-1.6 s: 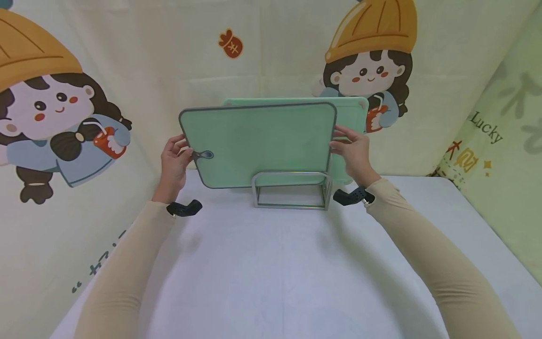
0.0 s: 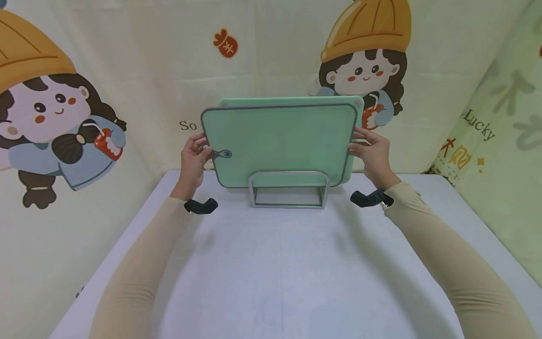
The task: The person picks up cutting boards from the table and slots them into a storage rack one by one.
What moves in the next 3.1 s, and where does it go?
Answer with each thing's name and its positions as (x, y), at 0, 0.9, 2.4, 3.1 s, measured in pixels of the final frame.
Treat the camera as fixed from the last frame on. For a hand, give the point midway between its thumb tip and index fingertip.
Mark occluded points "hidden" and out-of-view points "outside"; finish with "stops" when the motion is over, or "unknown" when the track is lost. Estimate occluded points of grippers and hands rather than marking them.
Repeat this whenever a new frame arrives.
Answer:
green cutting board with gray rim: (280, 146) (289, 149) (295, 153) (294, 154)
left hand: (207, 139) (218, 141) (226, 144) (225, 144)
right hand: (353, 133) (360, 135) (365, 140) (364, 142)

